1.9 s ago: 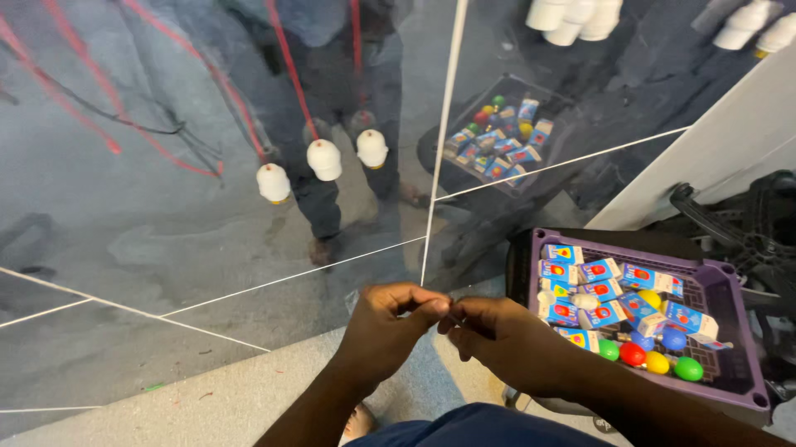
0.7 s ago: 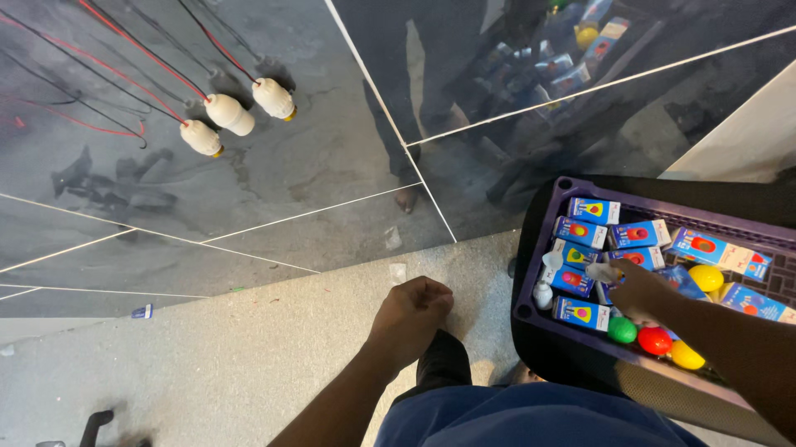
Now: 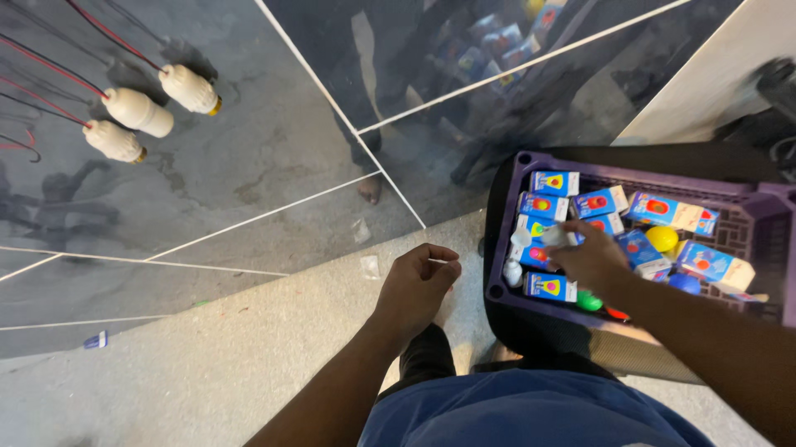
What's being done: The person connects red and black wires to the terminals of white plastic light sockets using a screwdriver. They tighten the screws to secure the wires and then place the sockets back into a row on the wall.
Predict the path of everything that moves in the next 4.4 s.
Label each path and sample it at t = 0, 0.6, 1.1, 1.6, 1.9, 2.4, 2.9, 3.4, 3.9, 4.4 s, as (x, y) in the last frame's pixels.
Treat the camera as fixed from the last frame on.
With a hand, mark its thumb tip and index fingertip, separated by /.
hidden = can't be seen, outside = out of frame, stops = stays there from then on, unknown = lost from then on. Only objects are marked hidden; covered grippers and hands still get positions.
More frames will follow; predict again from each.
white socket body with brass terminals: (551, 237) (430, 269) (215, 318) outside outside outside (7, 172) outside outside outside
white socket cap: (563, 238) (447, 242) (230, 302) (8, 295) outside (36, 133) (98, 96) (170, 135) outside (36, 92)
clear-handled tester screwdriver: hidden (459, 207) (289, 208) (67, 228) (55, 219) (110, 160) (163, 133) (231, 151) (67, 70) (134, 84)
red wire: (15, 144) (15, 144) (15, 144) (15, 144) (15, 144) (15, 144) (15, 144) outside outside outside
left hand: (459, 265)/(457, 260) (480, 274)/(466, 219) (261, 305)/(277, 272) outside/(33, 266) outside outside (57, 138)/(81, 124) outside/(33, 105) (17, 147)/(47, 158) (65, 165)/(76, 194)
right hand: (548, 255)/(557, 234) (447, 235)/(447, 249) (276, 238)/(329, 294) (42, 269)/(116, 282) (25, 276)/(66, 228) (56, 124)/(83, 119) (123, 68)/(123, 102) (202, 167)/(200, 126) outside (43, 96)/(77, 29)

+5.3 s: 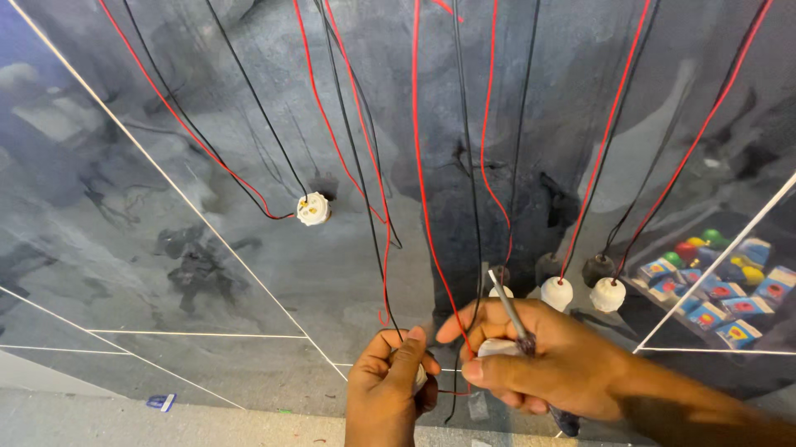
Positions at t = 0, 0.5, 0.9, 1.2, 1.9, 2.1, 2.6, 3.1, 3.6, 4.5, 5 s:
white socket body with brass terminals: (419, 376) (426, 396) (426, 389) (450, 417) (401, 344) (409, 346) (393, 338) (373, 313) (362, 309) (363, 329) (356, 322)
white socket cap: (498, 351) (509, 371) (518, 387) (524, 398) (529, 333) (533, 317) (517, 295) (491, 289) (488, 297) (483, 312) (462, 345)
clear-handled tester screwdriver: (527, 344) (527, 370) (517, 391) (544, 353) (579, 324) (574, 310) (555, 291) (520, 295) (501, 299) (505, 310) (496, 314)
red wire: (420, 199) (468, 217) (470, 218) (477, 209) (510, 177) (521, 178) (522, 171) (506, 174) (494, 191) (498, 198) (469, 194)
black wire: (474, 205) (488, 218) (492, 218) (621, 203) (680, 244) (675, 248) (658, 269) (607, 242) (610, 305) (599, 308) (599, 302)
black wire: (358, 168) (375, 187) (404, 195) (389, 189) stops
left hand: (415, 330)/(421, 349) (430, 351)/(429, 362) (458, 368)/(453, 389) (436, 366)/(455, 380) (409, 356)/(392, 316) (434, 362)/(403, 310) (441, 305)/(434, 316) (413, 289)/(425, 298) (404, 286)/(410, 299) (401, 315)/(413, 323) (396, 301)/(405, 309)
right hand: (472, 369)/(447, 341) (469, 393)/(471, 398) (468, 419)/(474, 412) (494, 373)/(492, 387) (501, 298)/(504, 290) (497, 300)/(491, 285) (471, 313)/(473, 298) (446, 294)/(441, 294) (430, 300)/(436, 312) (434, 305)/(437, 323) (428, 311)/(437, 342)

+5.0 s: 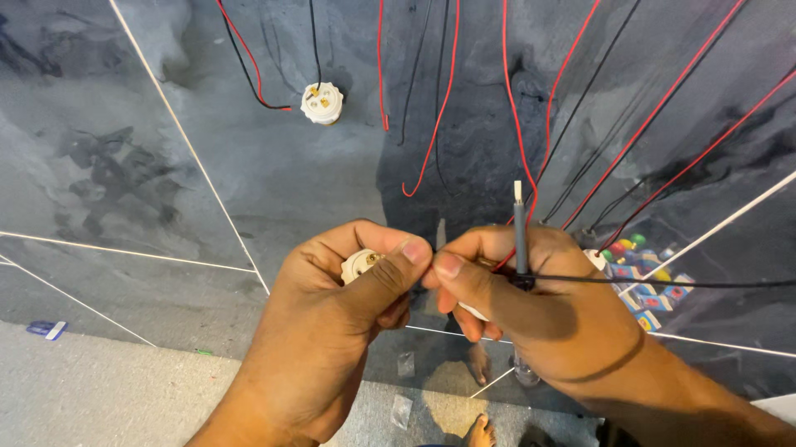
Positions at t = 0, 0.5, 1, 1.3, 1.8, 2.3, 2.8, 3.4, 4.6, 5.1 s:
white socket body with brass terminals: (359, 266) (372, 263) (384, 243) (393, 242) (404, 238) (411, 242) (414, 232) (399, 227) (408, 235) (411, 245)
white socket cap: (476, 309) (491, 287) (492, 266) (491, 265) (511, 241) (478, 235) (460, 263) (479, 237) (515, 227) (520, 244)
clear-handled tester screwdriver: (522, 281) (544, 266) (547, 244) (546, 243) (541, 240) (517, 244) (509, 247) (504, 234) (549, 231) (547, 245)
red wire: (519, 137) (537, 114) (541, 113) (542, 113) (546, 116) (536, 121) (507, 118) (516, 116) (580, 104) (574, 119)
black wire: (647, 282) (650, 265) (641, 242) (640, 242) (628, 248) (594, 249) (597, 241) (587, 247) (608, 231) (607, 234)
left hand: (415, 248)/(422, 260) (421, 257)/(409, 218) (407, 261)/(385, 216) (413, 260)/(400, 213) (402, 265)/(399, 218) (391, 233)/(416, 231) (414, 244)/(417, 229) (418, 250)/(400, 202) (426, 262)/(405, 220) (428, 272)/(409, 232)
right hand: (443, 266)/(443, 303) (465, 240)/(456, 263) (464, 227)/(462, 243) (462, 221)/(460, 236) (452, 225)/(455, 239) (439, 237)/(439, 245) (441, 220)/(451, 231) (430, 220)/(438, 235) (468, 233)/(483, 222) (476, 238)/(491, 226)

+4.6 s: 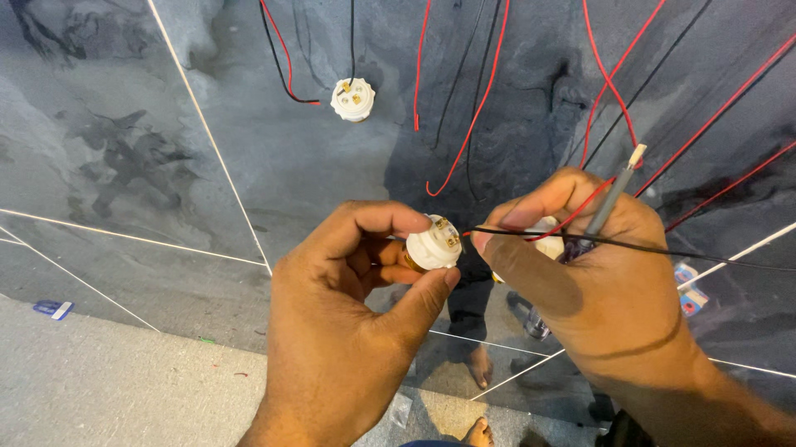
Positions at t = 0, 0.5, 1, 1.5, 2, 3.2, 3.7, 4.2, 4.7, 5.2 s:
white socket body with brass terminals: (433, 245) (434, 253) (441, 259) (441, 255) (443, 249) (424, 262) (417, 288) (384, 294) (405, 311) (436, 369)
white socket cap: (544, 238) (548, 257) (523, 281) (515, 281) (515, 273) (509, 276) (505, 301) (550, 271) (532, 295) (520, 355)
clear-handled tester screwdriver: (581, 245) (578, 260) (567, 273) (552, 279) (559, 268) (542, 287) (547, 294) (582, 289) (567, 314) (548, 365)
red wire: (624, 112) (617, 128) (590, 128) (539, 144) (561, 136) (549, 153) (540, 160) (559, 157) (524, 175) (504, 199)
black wire: (647, 248) (646, 252) (640, 222) (620, 216) (624, 229) (625, 255) (638, 221) (607, 174) (573, 179) (536, 212)
left hand: (452, 273)/(431, 229) (450, 283)/(432, 240) (458, 286)/(442, 245) (454, 283)/(444, 241) (443, 263)/(450, 249) (435, 256)/(450, 241) (398, 255)/(434, 262) (401, 272)/(416, 296) (466, 295)/(472, 273) (495, 355)/(503, 332)
right hand: (492, 243)/(509, 231) (501, 249)/(519, 237) (499, 245)/(509, 241) (486, 267)/(488, 254) (489, 258)/(480, 253) (465, 279)/(457, 273) (484, 263)/(472, 269) (555, 207)/(532, 237) (530, 233)/(507, 266) (504, 306)/(493, 315)

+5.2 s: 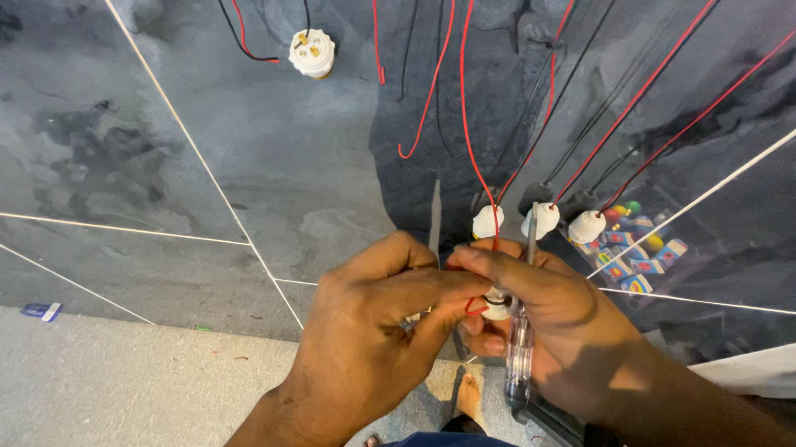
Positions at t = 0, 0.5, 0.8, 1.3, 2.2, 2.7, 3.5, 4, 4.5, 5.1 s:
white socket body with brass terminals: (412, 322) (414, 333) (416, 340) (444, 352) (502, 375) (527, 402) (553, 375) (573, 384) (569, 386) (530, 376)
white socket cap: (496, 304) (488, 342) (489, 360) (533, 363) (631, 370) (628, 393) (682, 329) (715, 343) (706, 342) (640, 310)
clear-handled tester screwdriver: (524, 310) (517, 350) (517, 355) (560, 352) (666, 384) (672, 407) (776, 397) outside outside (763, 377)
red wire: (470, 149) (501, 152) (541, 149) (520, 141) (430, 140) (412, 139) (476, 148) (540, 159) (531, 166) (387, 155)
black wire: (504, 161) (503, 171) (521, 168) (489, 322) (489, 142) (484, 136) (569, 141) (630, 164) (610, 178) (484, 159)
left hand: (469, 303)/(475, 281) (456, 339)/(467, 321) (467, 372)/(489, 296) (489, 330)/(486, 318) (553, 362)/(548, 353) (605, 383)/(593, 386) (647, 349)/(648, 359) (670, 358)/(676, 385) (669, 358)/(682, 395) (632, 336)/(621, 307)
right hand: (479, 257)/(468, 268) (464, 295)/(457, 325) (466, 326)/(462, 348) (496, 351)/(503, 375) (586, 360)/(582, 401) (590, 360)/(581, 390) (692, 390)/(641, 308) (769, 395)/(673, 305) (784, 381)/(648, 318) (670, 359)/(625, 278)

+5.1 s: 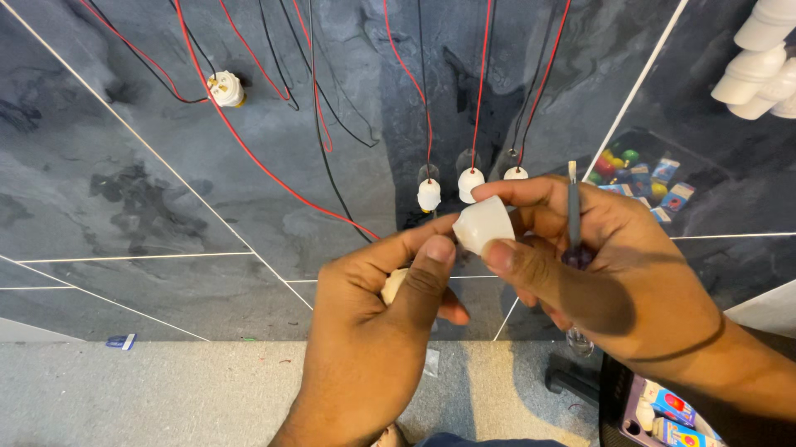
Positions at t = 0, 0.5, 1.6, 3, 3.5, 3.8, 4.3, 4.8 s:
white socket body with brass terminals: (396, 286) (413, 292) (397, 290) (340, 230) (299, 229) (304, 209) (316, 212) (325, 219)
white socket cap: (484, 226) (457, 249) (518, 201) (397, 209) (384, 215) (377, 218) stops
clear-handled tester screwdriver: (576, 257) (563, 278) (619, 254) (469, 227) (437, 234) (439, 221) (436, 213) (437, 221)
red wire: (243, 147) (305, 133) (469, 102) (366, 112) (361, 112) (373, 103) (359, 105) (373, 106)
black wire: (320, 137) (366, 122) (532, 97) (395, 108) (378, 109) (391, 99) (378, 97) (391, 98)
left hand: (453, 240)/(472, 227) (487, 262)/(490, 213) (410, 274)/(391, 220) (371, 224)/(388, 212) (337, 215)/(345, 216) (314, 209)/(330, 179) (311, 217)/(327, 194) (321, 225)/(337, 200)
right hand: (494, 254)/(483, 206) (482, 292)/(464, 216) (583, 193)/(561, 207) (398, 230)/(404, 231) (371, 228)/(379, 231) (378, 206)/(379, 220) (379, 203)/(382, 214) (382, 213)/(387, 223)

